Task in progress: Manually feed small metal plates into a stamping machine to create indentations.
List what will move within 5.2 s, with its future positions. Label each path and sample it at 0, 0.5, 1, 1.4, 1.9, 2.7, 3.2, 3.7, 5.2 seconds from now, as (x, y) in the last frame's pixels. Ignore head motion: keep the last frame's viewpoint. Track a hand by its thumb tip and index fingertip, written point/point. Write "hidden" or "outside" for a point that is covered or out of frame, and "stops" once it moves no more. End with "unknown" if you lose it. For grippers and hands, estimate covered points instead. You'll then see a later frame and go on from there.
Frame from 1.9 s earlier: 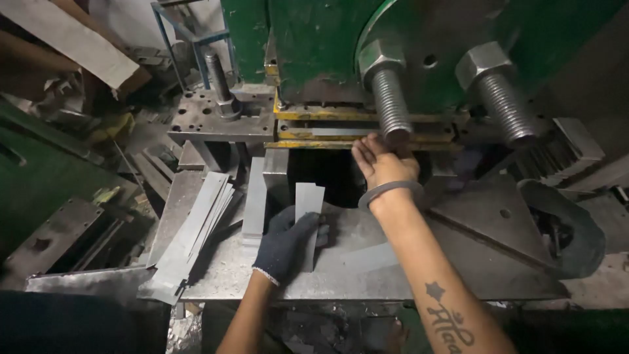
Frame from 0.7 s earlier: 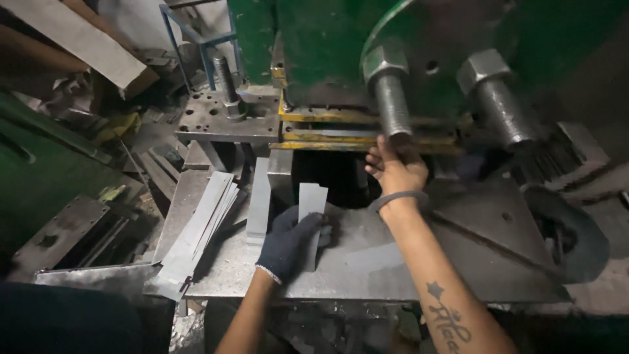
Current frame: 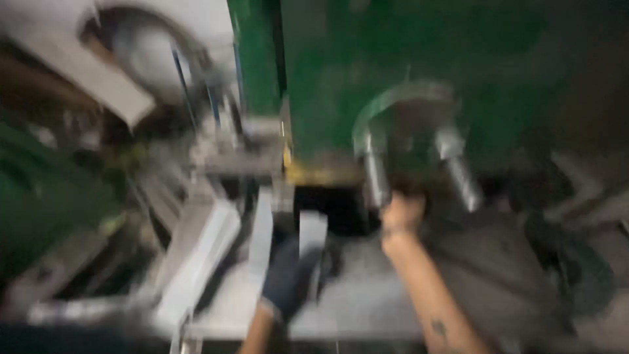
grey metal plate: (364, 199) (374, 247) (362, 274) (362, 274) (362, 274) (362, 274) (362, 274) (362, 274) hidden
grey metal plate: hidden hidden hidden (306, 248) (362, 187) (351, 152) (349, 153) hidden (371, 274)
small stack of metal plates: (312, 248) (303, 245) (298, 247) (300, 244) (302, 247) (306, 241) (306, 242) (306, 242) (301, 246)
left hand: (318, 252)/(320, 244) (307, 235)/(314, 237) (292, 229)/(309, 227) (309, 237)/(310, 230) (306, 234)/(310, 232) (311, 228)/(316, 227) (311, 231)/(318, 231) (312, 230)/(316, 228) (302, 225)/(313, 233)
right hand: (386, 166)/(390, 160) (405, 248)/(402, 252) (386, 274)/(382, 283) (328, 262)/(329, 254) (374, 198)/(379, 197) (373, 159)/(377, 159) (375, 158)/(378, 159) (392, 163)/(384, 158) (359, 214)/(363, 213)

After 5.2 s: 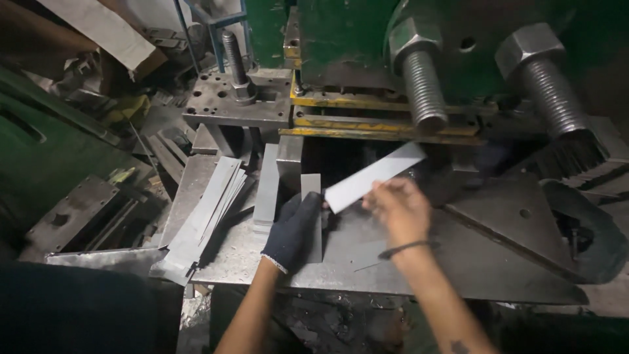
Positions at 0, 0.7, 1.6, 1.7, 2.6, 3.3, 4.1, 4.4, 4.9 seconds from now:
grey metal plate: (374, 177) (367, 120) hidden hidden (392, 253) stops
small stack of metal plates: (312, 218) (312, 217) (311, 220) (311, 220) (285, 240) (285, 240) hidden hidden hidden
grey metal plate: hidden hidden hidden hidden hidden hidden (369, 276) (375, 278) (383, 211)
grey metal plate: hidden hidden hidden hidden hidden hidden (323, 269) (321, 249) (322, 235)
left hand: (314, 196)/(325, 205) (312, 196)/(321, 200) (310, 195)/(320, 204) (312, 195)/(322, 210) (254, 225)/(239, 184) (284, 250)/(272, 217) (318, 254)/(325, 243) (319, 237)/(322, 225) (319, 230)/(323, 206)
right hand: (375, 187)/(380, 187) (390, 127)/(392, 129) (393, 129)/(391, 130) (395, 133)/(392, 130) (427, 242)/(423, 246) (420, 252)/(418, 259) (360, 275)/(358, 272) (371, 285)/(396, 261) (395, 212)/(392, 217)

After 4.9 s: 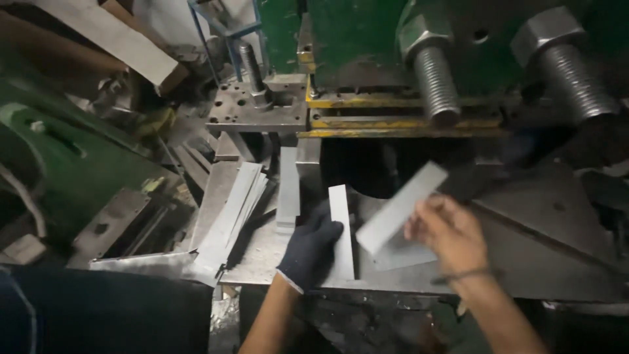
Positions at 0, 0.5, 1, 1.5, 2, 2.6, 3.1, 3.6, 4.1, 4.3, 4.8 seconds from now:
grey metal plate: (402, 207) (387, 120) (397, 116) (395, 115) (395, 111) (394, 113) (409, 166) (427, 227) (429, 243) stops
grey metal plate: (341, 232) (340, 233) (340, 230) (341, 229) (342, 227) (341, 229) (342, 229) (337, 229) (339, 234) (338, 234) (379, 121)
left hand: (338, 227)/(342, 203) (337, 228)/(342, 202) (337, 226)/(340, 202) (338, 222)/(339, 202) (336, 225)/(342, 202) (336, 223)/(342, 201) (338, 226)/(343, 207) (330, 226)/(336, 205) (331, 230)/(335, 201) (329, 232)/(336, 201) (324, 218)/(335, 201)
right hand: (415, 209)/(412, 214) (407, 125)/(409, 125) (416, 125)/(419, 126) (417, 126)/(418, 128) (417, 124)/(420, 126) (417, 126)/(418, 128) (430, 127)/(425, 126) (434, 241)/(431, 242) (349, 245)/(351, 242) (346, 238)/(349, 238) (398, 125)/(400, 126)

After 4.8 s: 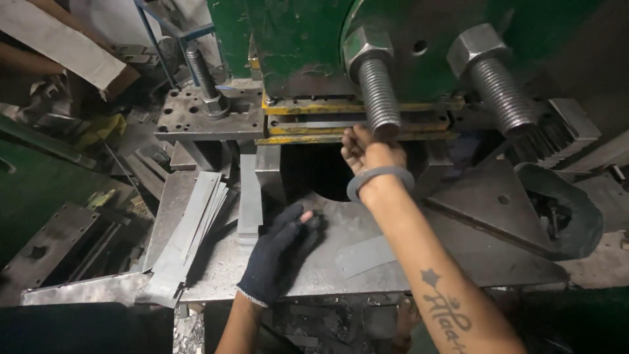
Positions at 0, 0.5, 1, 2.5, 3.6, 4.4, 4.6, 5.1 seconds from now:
grey metal plate: (339, 125) (342, 123) (338, 120) (396, 259) stops
small stack of metal plates: hidden hidden hidden (294, 235) (309, 239) (312, 250) (295, 250) (294, 251)
grey metal plate: hidden hidden hidden hidden hidden (336, 239) (367, 164) (344, 124)
left hand: (292, 226)/(302, 208) (294, 224)/(303, 207) (297, 226)/(307, 209) (307, 256)/(292, 229) (302, 257)/(293, 242) (319, 243)/(327, 242) (295, 236)/(312, 242) (291, 238)/(309, 242)
right hand: (357, 128)/(360, 129) (367, 128)/(369, 131) (375, 135)/(369, 132) (397, 259)/(393, 266) (388, 265)/(380, 272) (345, 238)/(346, 239) (375, 170)/(377, 174) (365, 126)/(368, 128)

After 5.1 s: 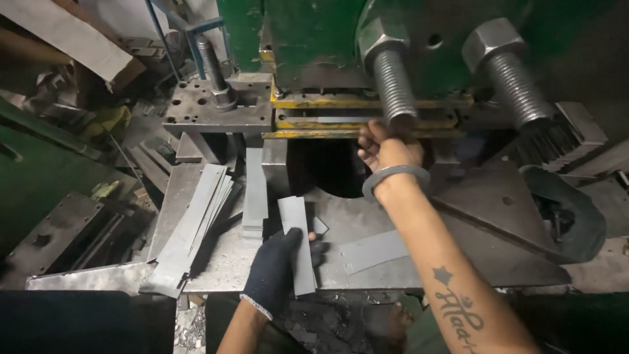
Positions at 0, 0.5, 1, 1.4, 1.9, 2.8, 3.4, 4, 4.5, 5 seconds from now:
small stack of metal plates: (297, 245) (299, 241) (300, 240) (299, 241) (299, 239) (298, 242) (300, 243) (300, 241) (291, 233) (288, 229)
grey metal plate: (352, 120) (356, 119) (352, 120) (349, 121) (385, 249) stops
grey metal plate: hidden hidden hidden hidden hidden (359, 123) (355, 119) (356, 117) (374, 157) (392, 196)
right hand: (372, 123)/(375, 125) (379, 129)/(376, 130) (387, 133)/(384, 127) (388, 125)/(381, 127) (400, 258)/(399, 259) (376, 135)/(379, 137) (376, 123)/(377, 127) (376, 127)/(376, 127) (380, 130)/(383, 126) (399, 209)/(398, 215)

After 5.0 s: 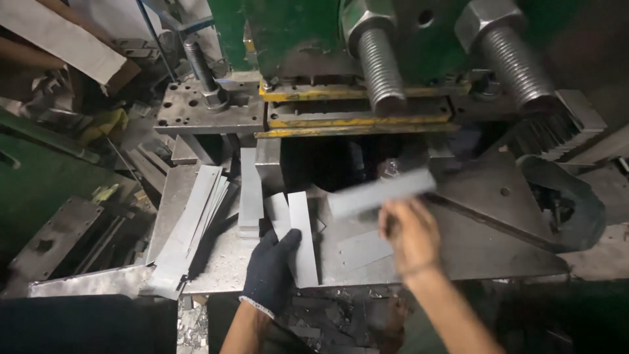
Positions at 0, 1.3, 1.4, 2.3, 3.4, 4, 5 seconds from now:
small stack of metal plates: (282, 228) (290, 244) (292, 242) (293, 240) (290, 240) (288, 238) (291, 244)
grey metal plate: (381, 193) (371, 252) (371, 252) (371, 252) (371, 252) hidden hidden
grey metal plate: (303, 239) (338, 116) (338, 114) (340, 113) (381, 234) (382, 247) (382, 247)
grey metal plate: hidden hidden hidden hidden hidden (313, 245) (346, 113)
right hand: (392, 203)/(391, 210) (359, 125)/(364, 123) (356, 119)/(360, 121) (369, 121)/(373, 120) (388, 237)/(388, 240) (317, 245)/(319, 246) (368, 117)/(370, 121)

